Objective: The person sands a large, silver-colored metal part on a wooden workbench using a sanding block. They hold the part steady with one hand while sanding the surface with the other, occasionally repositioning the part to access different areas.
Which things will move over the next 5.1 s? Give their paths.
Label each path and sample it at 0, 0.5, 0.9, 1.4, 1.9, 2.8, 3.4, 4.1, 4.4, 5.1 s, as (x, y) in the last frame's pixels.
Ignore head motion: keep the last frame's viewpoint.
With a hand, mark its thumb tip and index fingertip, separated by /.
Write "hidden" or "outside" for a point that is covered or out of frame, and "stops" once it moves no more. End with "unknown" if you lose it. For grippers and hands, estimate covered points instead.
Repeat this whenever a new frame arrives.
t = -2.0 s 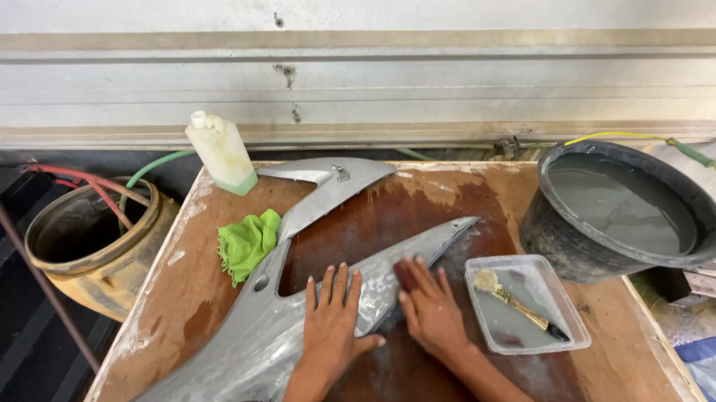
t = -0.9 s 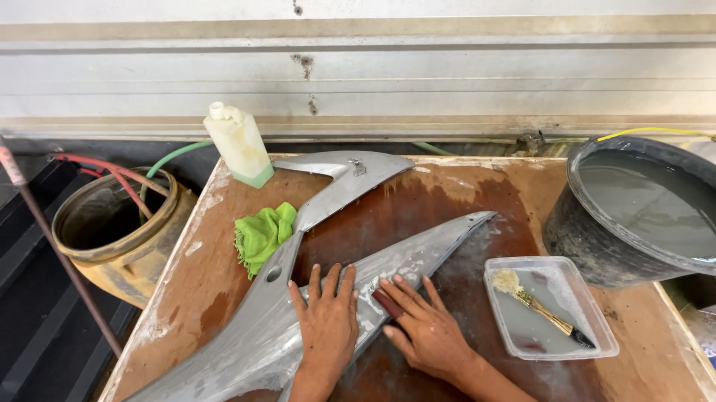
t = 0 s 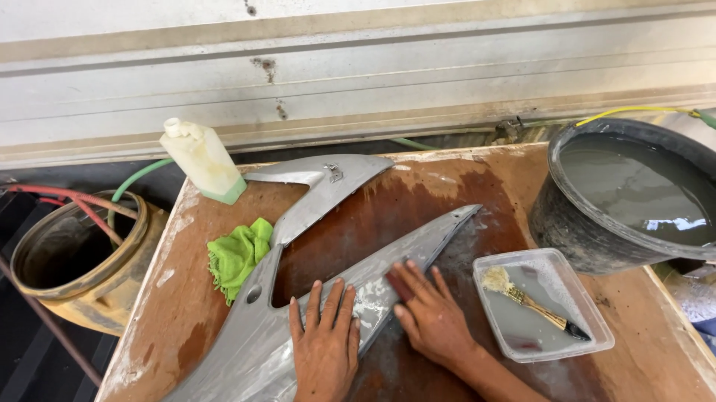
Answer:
large silver forked panel: (280, 333) (282, 329) (282, 328) (282, 330) (282, 329) (281, 331) (282, 331) (281, 332) (287, 333) (297, 338)
dark red sanding block: (399, 285) (416, 269) (406, 287) (404, 286) (416, 266) (399, 249) (395, 252) (400, 284) (427, 288) (446, 283)
left hand: (357, 324)/(351, 290) (358, 322)/(352, 289) (358, 320)/(351, 288) (358, 320)/(350, 288) (357, 321)/(351, 288) (356, 321)/(349, 288) (357, 322)/(349, 289) (357, 320)/(349, 288) (371, 326)/(360, 290) (530, 341)/(505, 336)
right hand: (397, 307)/(394, 280) (413, 289)/(418, 289) (405, 305)/(402, 290) (406, 305)/(400, 283) (415, 286)/(418, 297) (393, 260)/(415, 289) (390, 265)/(413, 292) (395, 313)/(399, 295) (427, 303)/(429, 303) (531, 329)/(533, 328)

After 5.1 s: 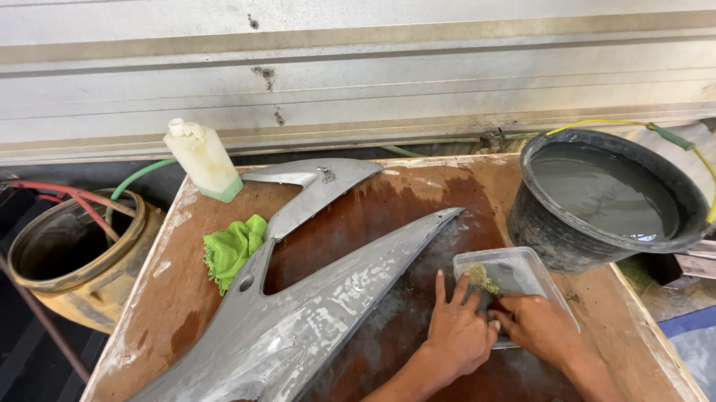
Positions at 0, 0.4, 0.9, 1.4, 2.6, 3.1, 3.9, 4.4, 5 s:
large silver forked panel: (277, 322) (277, 322) (270, 320) (268, 318) (264, 313) (267, 317) (265, 323) (270, 330) (267, 324)
dark red sanding block: (420, 271) (430, 269) (385, 273) (371, 289) (389, 255) (386, 258) (382, 259) (409, 238) (431, 217)
left hand: (496, 327)/(475, 324) (394, 296)/(397, 269) (356, 320)/(328, 281) (359, 327)/(324, 279) (335, 298)/(303, 274) (343, 309)/(315, 275) (327, 313)/(323, 281) (331, 321)/(328, 287) (328, 320)/(323, 288)
right hand: (499, 318)/(501, 318) (426, 290)/(438, 309) (378, 297)/(392, 309) (366, 314)/(363, 280) (381, 278)/(393, 284) (380, 280)/(390, 294) (377, 280)/(379, 257) (406, 255)/(409, 247) (434, 225)/(434, 232)

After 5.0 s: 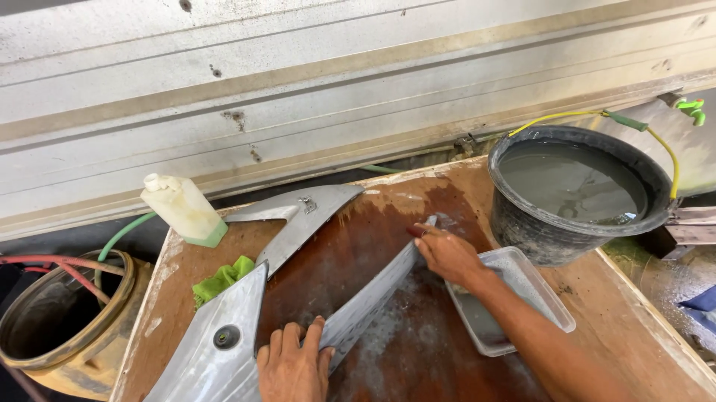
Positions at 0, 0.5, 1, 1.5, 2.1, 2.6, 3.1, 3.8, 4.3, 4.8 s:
large silver forked panel: (267, 366) (265, 364) (255, 353) (252, 348) (252, 349) (256, 356) (264, 355) stops
dark red sanding block: (416, 232) (432, 217) (430, 216) (427, 218) (424, 223) (420, 222) (414, 228) (415, 230) (417, 237) (395, 250)
left hand: (328, 352)/(318, 321) (326, 351)/(316, 319) (316, 339)/(302, 310) (313, 337)/(298, 308) (306, 333)/(291, 306) (350, 332)/(307, 293) (390, 297)/(371, 261) (387, 284)/(381, 254) stops
right hand: (420, 240)/(421, 246) (435, 225)/(440, 238) (436, 223)/(440, 233) (429, 227)/(433, 236) (425, 234)/(430, 241) (423, 234)/(427, 241) (420, 238)/(427, 250) (420, 242)/(422, 245) (421, 249)/(425, 259) (405, 266)/(404, 269)

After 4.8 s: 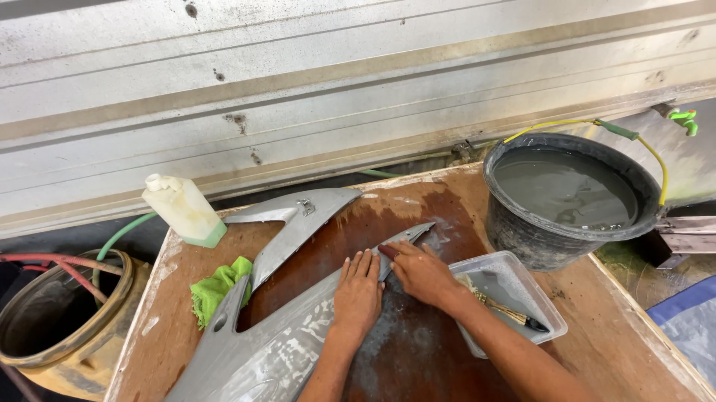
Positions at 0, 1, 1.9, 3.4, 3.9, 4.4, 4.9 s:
large silver forked panel: (255, 354) (250, 355) (250, 356) (248, 361) stops
dark red sanding block: (388, 251) (376, 257) (417, 263) (366, 268) (357, 280) (360, 283) (333, 309)
left hand: (378, 284)/(374, 256) (321, 307)/(314, 288) (325, 313)/(326, 289) (315, 325)/(287, 302) (322, 337)/(298, 304) stops
right hand: (397, 268)/(396, 271) (380, 276)/(393, 293) (419, 274)/(418, 269) (363, 288)/(375, 292) (352, 302)/(359, 298) (354, 306)/(361, 303) (331, 333)/(327, 302)

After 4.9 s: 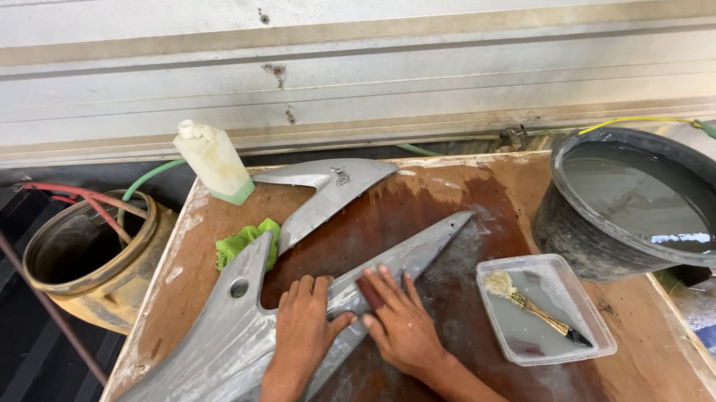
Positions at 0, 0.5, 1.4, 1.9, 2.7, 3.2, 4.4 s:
large silver forked panel: (271, 334) (269, 336) (270, 343) (269, 345) (270, 348) (270, 347) (273, 331)
dark red sanding block: (370, 293) (356, 305) (368, 290) (341, 309) (340, 306) (365, 286) (416, 255)
left hand: (353, 318)/(329, 282) (341, 326)/(329, 279) (348, 333)/(328, 294) (330, 330)/(322, 282) (332, 330)/(318, 271) (353, 342)/(322, 273) (346, 318)/(321, 277)
right hand: (366, 318)/(364, 284) (355, 329)/(349, 303) (363, 313)/(365, 295) (338, 333)/(342, 334) (337, 330)/(334, 304) (359, 309)/(367, 321) (411, 273)/(414, 291)

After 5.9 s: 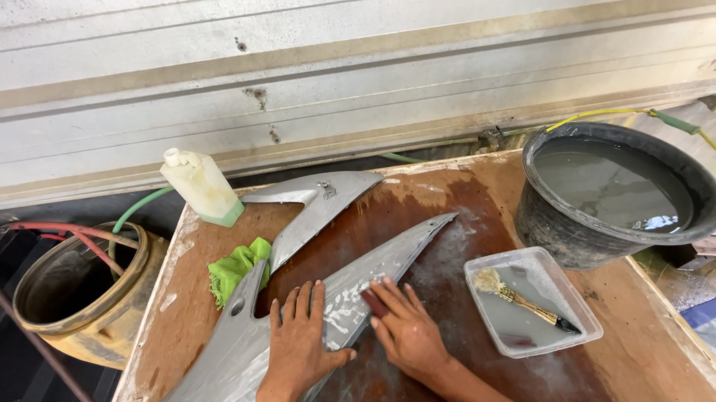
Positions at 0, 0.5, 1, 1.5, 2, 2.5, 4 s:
dark red sanding block: (374, 303) (371, 309) (356, 320) (353, 342) (338, 337) (370, 298) (326, 321)
left hand: (354, 358)/(317, 286) (349, 365)/(320, 285) (341, 357)/(317, 289) (313, 321)/(316, 292) (311, 323)/(315, 292) (299, 333)/(313, 292) (303, 327)/(314, 293)
right hand: (375, 323)/(370, 298) (373, 329)/(366, 309) (356, 344)/(351, 318) (358, 361)/(348, 342) (340, 354)/(332, 336) (369, 319)/(369, 307) (324, 351)/(335, 344)

